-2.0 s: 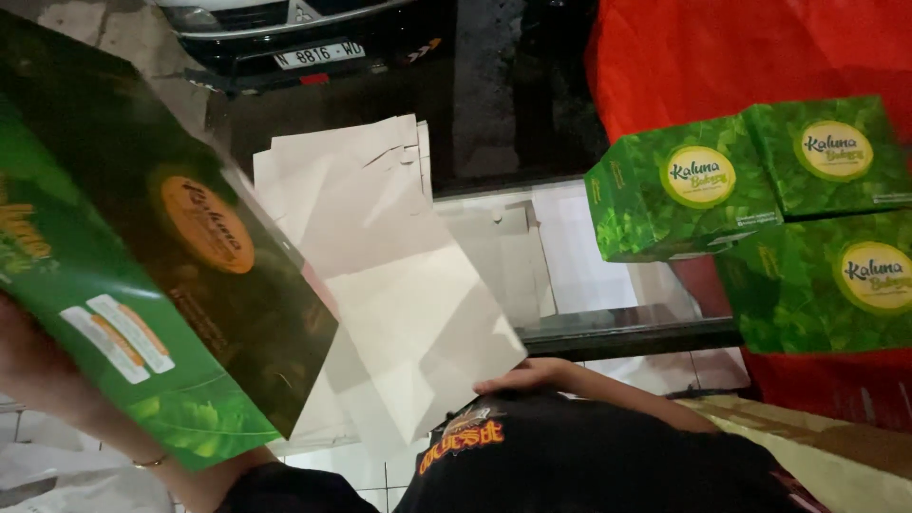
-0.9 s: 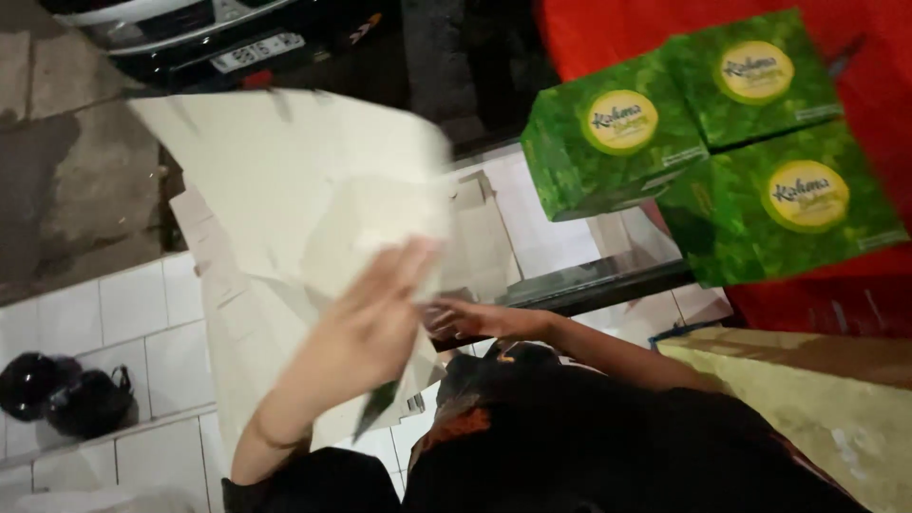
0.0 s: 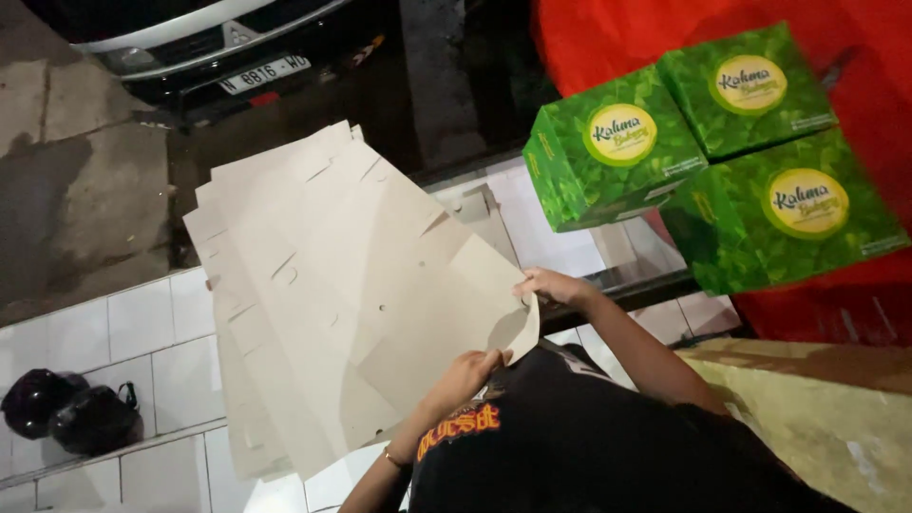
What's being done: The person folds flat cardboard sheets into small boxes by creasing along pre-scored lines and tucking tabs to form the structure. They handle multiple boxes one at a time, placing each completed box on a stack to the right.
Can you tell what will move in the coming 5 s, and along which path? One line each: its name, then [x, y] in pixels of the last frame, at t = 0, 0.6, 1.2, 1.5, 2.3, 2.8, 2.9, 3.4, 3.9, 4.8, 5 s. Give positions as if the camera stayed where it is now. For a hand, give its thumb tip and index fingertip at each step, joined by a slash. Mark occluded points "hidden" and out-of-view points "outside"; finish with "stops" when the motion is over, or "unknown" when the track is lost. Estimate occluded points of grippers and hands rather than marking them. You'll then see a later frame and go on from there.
green printed cardboard box blank: [392, 292] [406, 279] [427, 238] [429, 240] [449, 245] [455, 240] [457, 238] [463, 230] [474, 231] [458, 282] [453, 278]
left hand: [499, 370]/[504, 359] [338, 325]/[307, 317] [308, 298]/[275, 281] [373, 311]/[367, 290] [492, 348]/[472, 345] [489, 321]/[462, 319] [490, 318]/[464, 315] [509, 351]/[485, 302] [498, 341]/[490, 299] [487, 317]/[477, 306] [446, 277]/[440, 262]
right hand: [515, 289]/[504, 288] [535, 286]/[522, 271] [553, 284]/[546, 267] [556, 291]/[544, 275] [567, 295]/[567, 274] [489, 353]/[483, 303] [490, 356]/[485, 301] [496, 347]/[492, 295] [497, 338]/[496, 303] [494, 314]/[497, 301] [478, 323]/[467, 298]

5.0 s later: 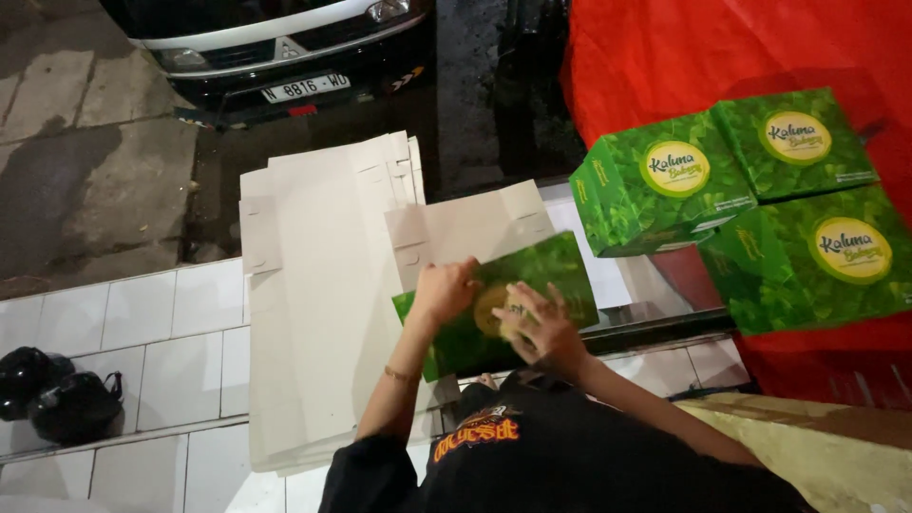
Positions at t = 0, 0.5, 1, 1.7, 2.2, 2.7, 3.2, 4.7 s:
green printed cardboard box blank: [487, 285] [488, 274] [487, 273] [482, 282] [493, 313] [468, 289] [477, 281] [510, 283]
left hand: [479, 284]/[475, 269] [485, 297]/[480, 259] [488, 294]/[480, 259] [468, 301]/[466, 296] [513, 352]/[537, 343] [512, 325]/[503, 287] [507, 318]/[502, 289] [455, 289]/[443, 275]
right hand: [508, 332]/[501, 304] [491, 327]/[487, 293] [489, 341]/[493, 291] [493, 364]/[496, 306] [556, 359]/[557, 342] [521, 339]/[518, 309] [512, 325]/[529, 282] [574, 308]/[581, 280]

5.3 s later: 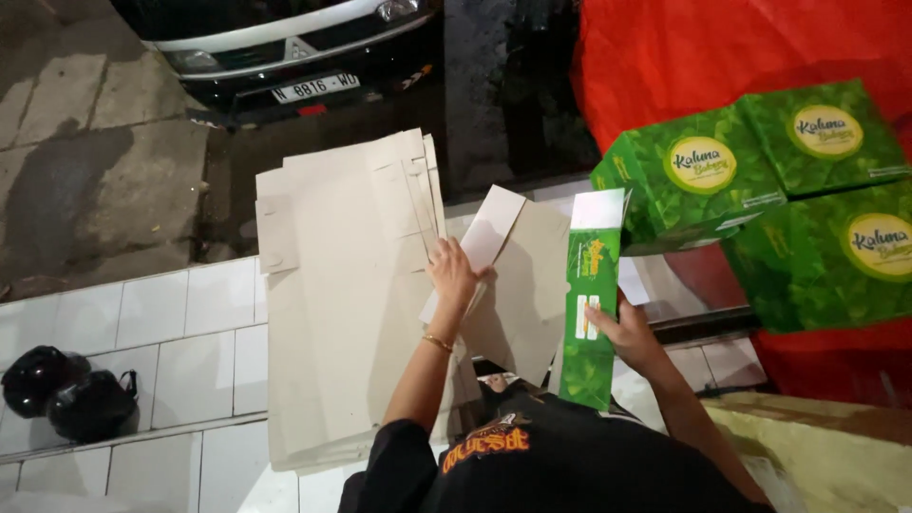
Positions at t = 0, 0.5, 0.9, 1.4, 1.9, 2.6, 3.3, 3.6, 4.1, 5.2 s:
green printed cardboard box blank: [530, 292] [522, 259] [492, 255] [490, 295] [501, 298] [497, 260] [509, 254] [504, 249] [509, 251] [514, 263]
left hand: [490, 266]/[451, 244] [460, 321]/[453, 270] [363, 364]/[420, 367] [454, 369]/[457, 370] [455, 368]/[453, 351] [515, 315]/[491, 282] [540, 307]/[505, 274] [528, 300]/[487, 276] [502, 369]/[491, 287] [511, 374]/[494, 290]
right hand: [589, 309]/[588, 288] [656, 300]/[650, 278] [589, 182]/[603, 153] [466, 260]/[441, 227] [489, 312]/[487, 253] [508, 310]/[495, 280] [593, 293]/[601, 275] [528, 342]/[549, 290] [580, 334]/[559, 282] [595, 347]/[539, 269]

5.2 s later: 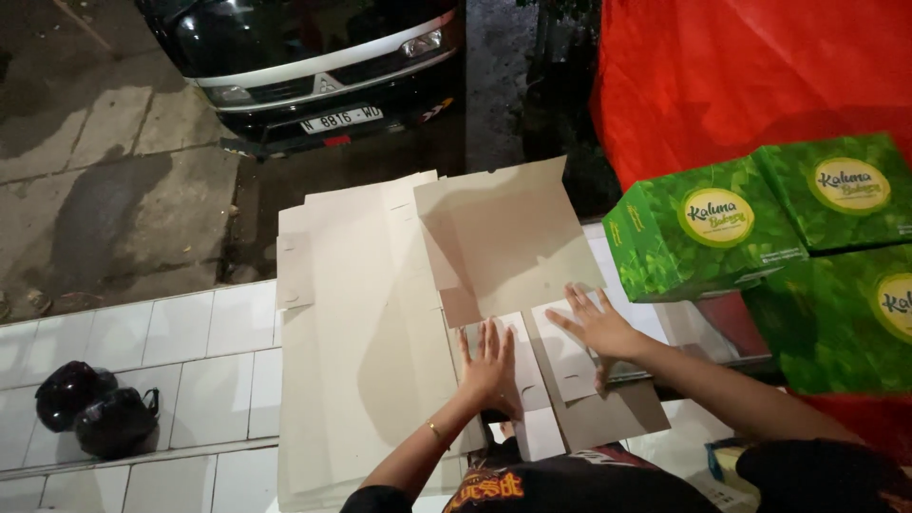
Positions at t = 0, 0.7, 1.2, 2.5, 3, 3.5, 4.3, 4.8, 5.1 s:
green printed cardboard box blank: [524, 302] [522, 280] [518, 288] [523, 287] stops
left hand: [518, 416]/[503, 328] [544, 427]/[522, 358] [550, 423]/[523, 357] [487, 276]/[492, 289] [482, 288]/[476, 282] [484, 290]/[472, 279] [466, 240]/[434, 216] [476, 238]/[468, 220] [485, 241]/[456, 219]
right hand: [605, 393]/[549, 310] [620, 384]/[637, 346] [597, 422]/[594, 399] [570, 316]/[575, 299] [580, 259]/[598, 246] [552, 271]/[557, 257] [531, 305]/[539, 288] [529, 307]/[534, 287] [529, 310]/[534, 298]

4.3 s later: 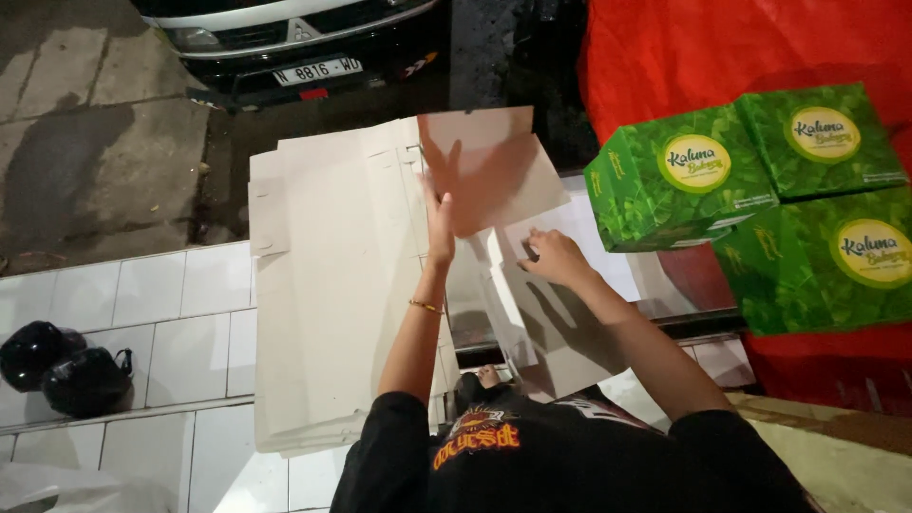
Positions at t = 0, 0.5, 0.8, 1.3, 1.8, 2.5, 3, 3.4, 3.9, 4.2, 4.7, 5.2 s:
left hand: [453, 197]/[419, 174] [463, 197]/[454, 178] [472, 201]/[442, 178] [471, 190]/[446, 176] [476, 191]/[447, 169] [475, 193]/[448, 170] [475, 193]/[449, 171] [474, 195]/[448, 172] [477, 196]/[442, 174] [483, 199]/[446, 171] [492, 205]/[464, 168] [494, 207]/[463, 171]
right hand: [519, 264]/[527, 247] [517, 266]/[522, 246] [517, 269]/[522, 257] [523, 219]/[535, 191] [528, 195]/[557, 161] [521, 171]/[536, 165] [514, 210]/[508, 182] [514, 218]/[507, 173] [517, 221]/[511, 178] [521, 230]/[517, 186] [517, 182]/[538, 146] [501, 159]/[522, 125]

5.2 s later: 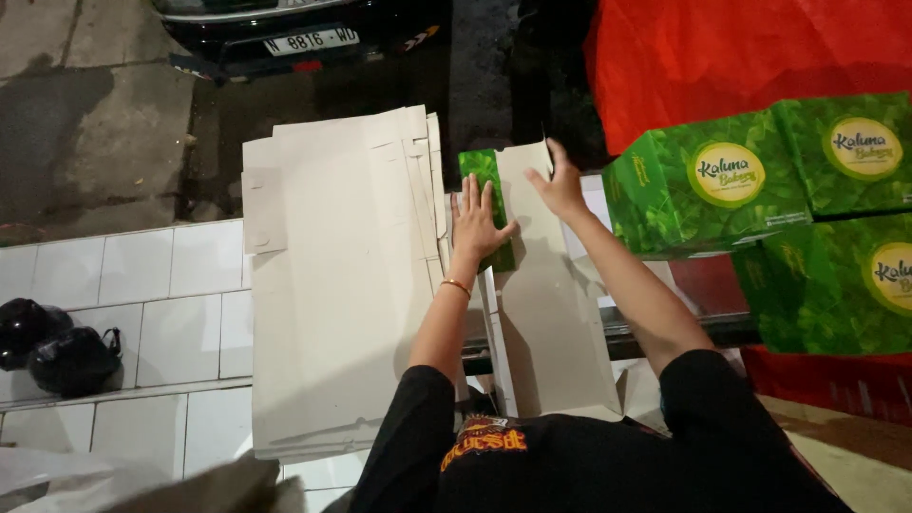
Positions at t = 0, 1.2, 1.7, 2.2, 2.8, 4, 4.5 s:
left hand: [516, 223]/[485, 180] [514, 231]/[482, 193] [507, 359]/[492, 348] [499, 337]/[491, 338] [494, 354]/[491, 351] [516, 372]/[520, 378] [516, 372]/[498, 374]
right hand: [528, 171]/[553, 134] [518, 332]/[520, 275] [533, 401]/[529, 360] [514, 411]/[525, 391] [561, 408]/[558, 397] [524, 385]/[530, 380] [521, 367]/[520, 355]

